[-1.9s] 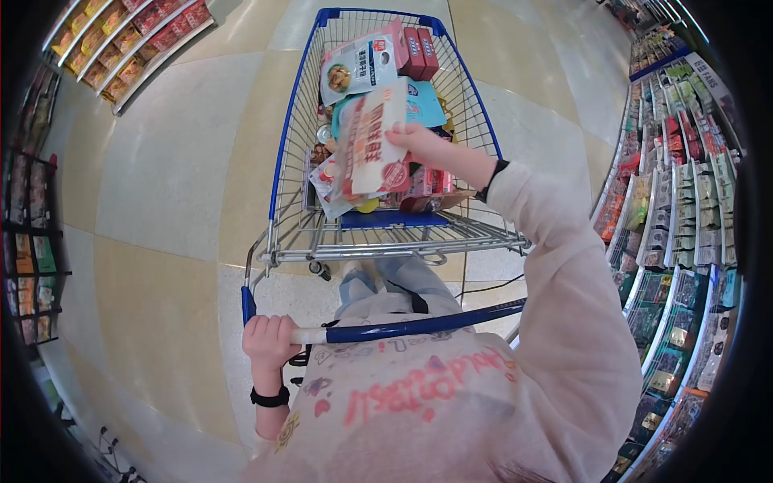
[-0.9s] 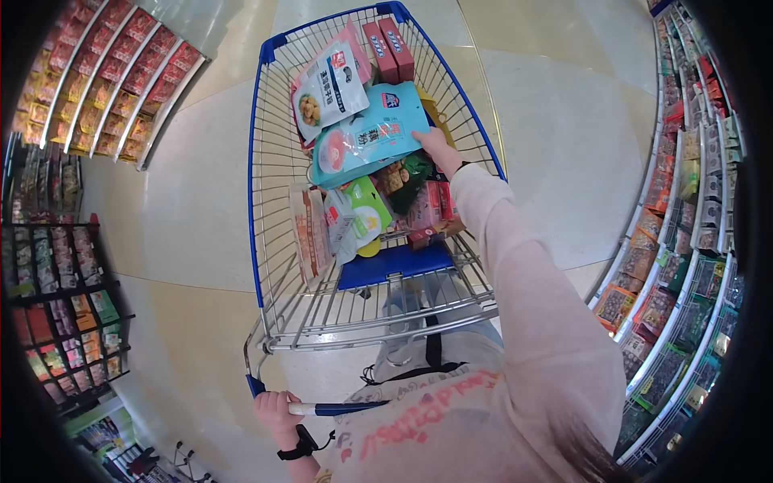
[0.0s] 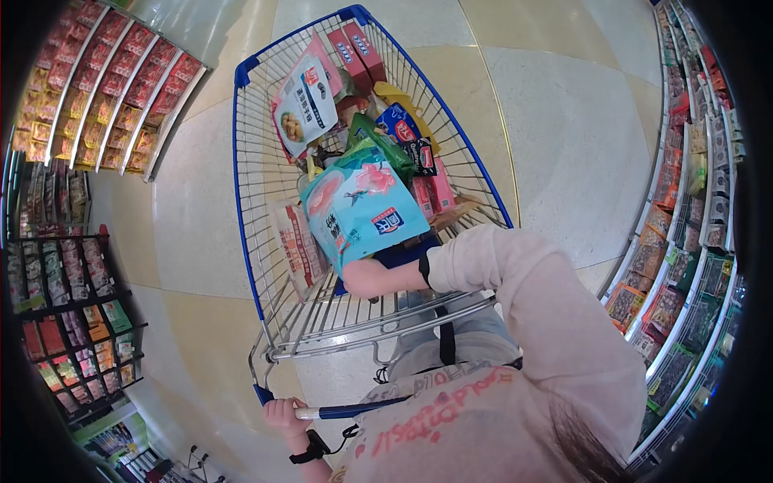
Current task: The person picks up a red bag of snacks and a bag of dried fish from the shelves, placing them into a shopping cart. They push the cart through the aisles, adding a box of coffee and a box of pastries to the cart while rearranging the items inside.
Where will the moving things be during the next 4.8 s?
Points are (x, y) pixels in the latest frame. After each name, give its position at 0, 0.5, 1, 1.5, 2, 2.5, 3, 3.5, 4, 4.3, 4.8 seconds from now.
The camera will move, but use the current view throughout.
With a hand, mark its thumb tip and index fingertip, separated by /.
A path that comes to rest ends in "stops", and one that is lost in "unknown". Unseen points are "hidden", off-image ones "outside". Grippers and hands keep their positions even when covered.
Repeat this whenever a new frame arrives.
turquoise bag with pink flowers: (362, 208) (365, 216) (367, 212) (297, 140) (291, 136) (303, 175) stops
black snack packet: (420, 157) (420, 157) (420, 157) (420, 157) (420, 157) (420, 157) (407, 159) (396, 197) stops
blue snack packet with red logo: (397, 123) (397, 123) (397, 123) (397, 123) (397, 123) (397, 123) (397, 123) (397, 123) (397, 123) (387, 120) (355, 134)
green cracker bag: (380, 142) (380, 142) (380, 142) (380, 142) (380, 142) (380, 142) (380, 142) (380, 142) (364, 142) (342, 129) (342, 129)
right hand: (350, 288)/(358, 288) (357, 191)/(360, 175) (387, 198)/(400, 194) (308, 110)/(307, 106) (305, 118)/(298, 118) (338, 178)/(343, 184) (397, 159)/(407, 153) (372, 220)/(372, 203) (372, 141)/(378, 144) (400, 137)/(407, 130) (373, 164)/(371, 152)

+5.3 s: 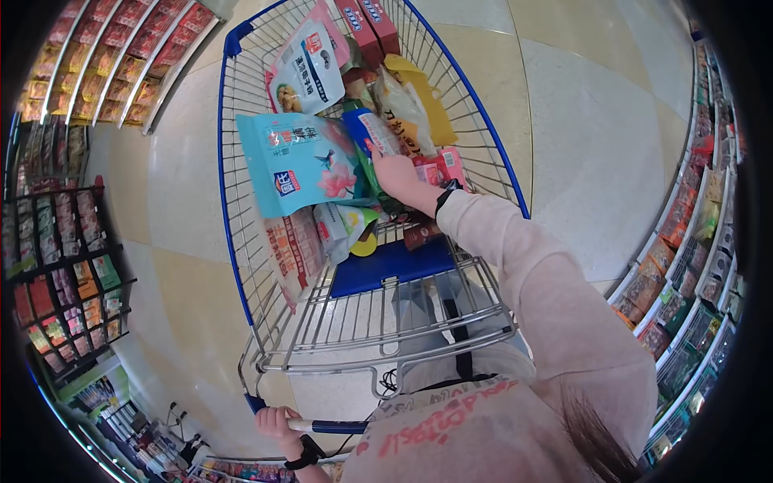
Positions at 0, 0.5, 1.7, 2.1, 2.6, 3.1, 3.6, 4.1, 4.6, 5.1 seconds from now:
blue-trimmed wire shopping cart: (366, 193) (362, 191) (360, 185) (355, 192) (359, 216) (351, 300) (314, 310) (312, 293) (322, 313) (316, 317)
blue snack packet with red logo: (372, 135) (390, 175) stops
yellow and white snack bag: (412, 106) (414, 105) (404, 112) (406, 100) (409, 193) stops
left hand: (287, 409)/(285, 413) (287, 409)/(284, 413) (291, 411)/(285, 415) (287, 411)/(284, 416) (292, 407)/(289, 412) (290, 408)/(287, 412) (268, 409)/(265, 412) (258, 411)/(256, 418) (244, 409)/(241, 412) (252, 414)/(249, 416)
right hand: (380, 166)/(377, 145) (416, 136)/(419, 138) (385, 160)/(384, 158) (404, 151)/(408, 142) (491, 408)/(519, 368) (493, 389)/(517, 386) (470, 411)/(492, 411) (459, 422)/(480, 423) (428, 445)/(455, 444) (453, 431)/(472, 430)

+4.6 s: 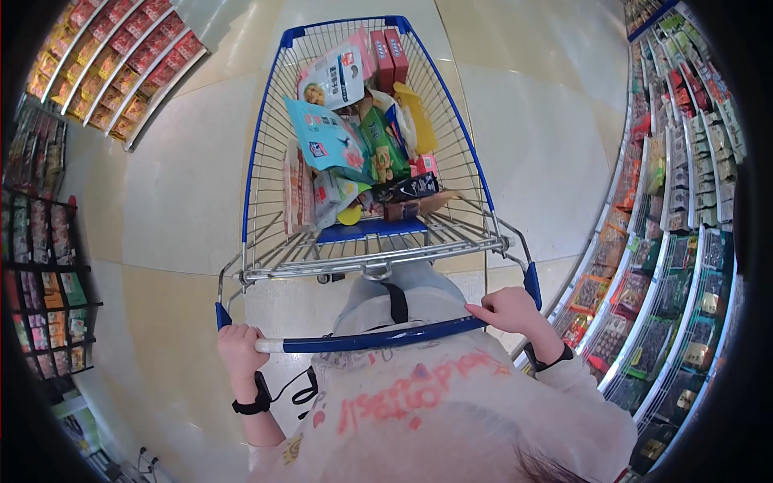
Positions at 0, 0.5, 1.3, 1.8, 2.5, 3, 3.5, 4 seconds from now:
blue-trimmed wire shopping cart: (365, 169) (367, 163) (367, 145) (372, 134) (363, 137) (364, 145) (363, 145) (358, 132)
left hand: (259, 340)/(256, 341) (270, 338)/(268, 337) (241, 286)/(240, 285) (231, 278)/(229, 281) (242, 273)/(240, 276) (245, 270)/(243, 275) (245, 256)/(242, 261) (254, 249)/(250, 252)
right hand: (468, 310)/(491, 319) (485, 286)/(501, 291) (462, 288)/(486, 283) (477, 272)/(493, 283) (443, 282)/(457, 296) (439, 288)/(442, 294) (417, 285)/(420, 294) (407, 276)/(413, 283)

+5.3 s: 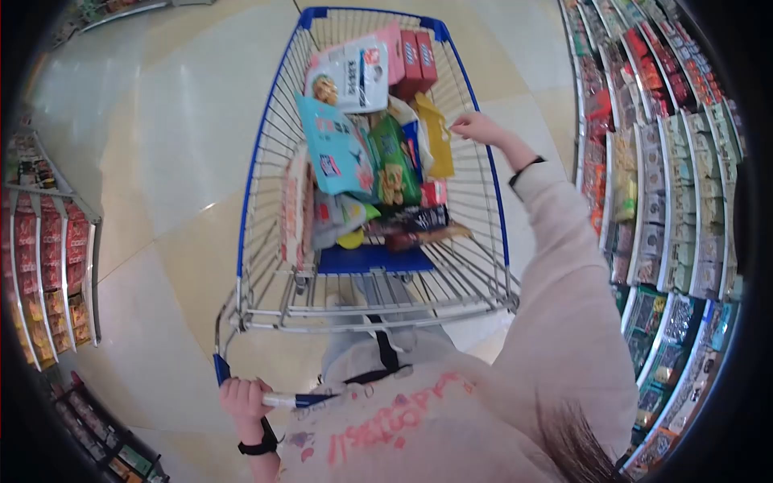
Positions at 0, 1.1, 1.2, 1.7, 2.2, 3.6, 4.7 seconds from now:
blue-trimmed wire shopping cart: (374, 193) (392, 216) stops
left hand: (256, 382)/(255, 393) (180, 394)/(178, 384) (161, 413)/(157, 407) unknown
right hand: (450, 131)/(455, 131) (496, 368)/(495, 363) (498, 375)/(497, 372) (536, 359)/(535, 359) (361, 455)/(355, 440) (334, 420)/(330, 418) unknown

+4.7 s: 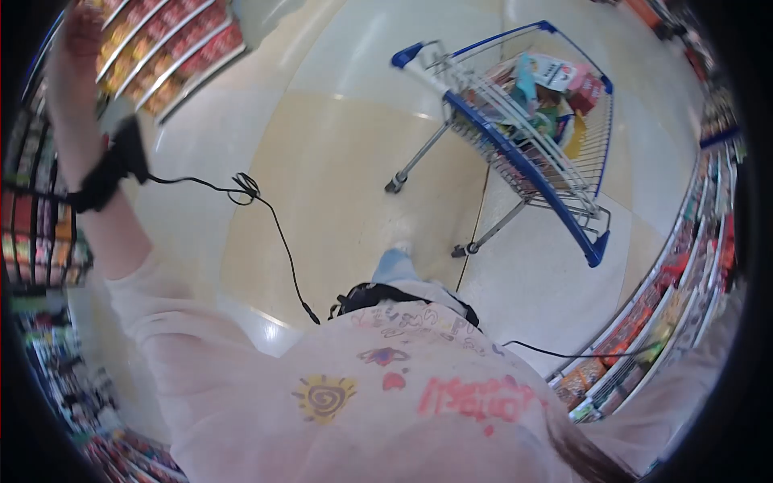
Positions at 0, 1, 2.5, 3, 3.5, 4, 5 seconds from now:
blue-trimmed wire shopping cart: (522, 130) (544, 106) (544, 119) (538, 124) (540, 123) (537, 105) (541, 107)
red pastry box: (589, 92) (589, 92) (589, 92) (589, 92) (589, 92) (601, 103) (597, 111)

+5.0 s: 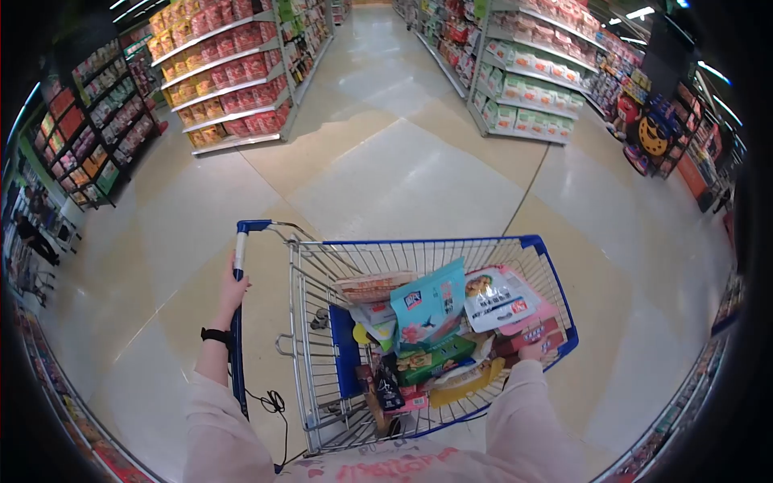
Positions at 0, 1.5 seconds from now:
blue-trimmed wire shopping cart: (411, 338) (394, 327)
red pastry box: (541, 342) (519, 406)
right hand: (524, 342)/(544, 336) (574, 384)/(565, 362)

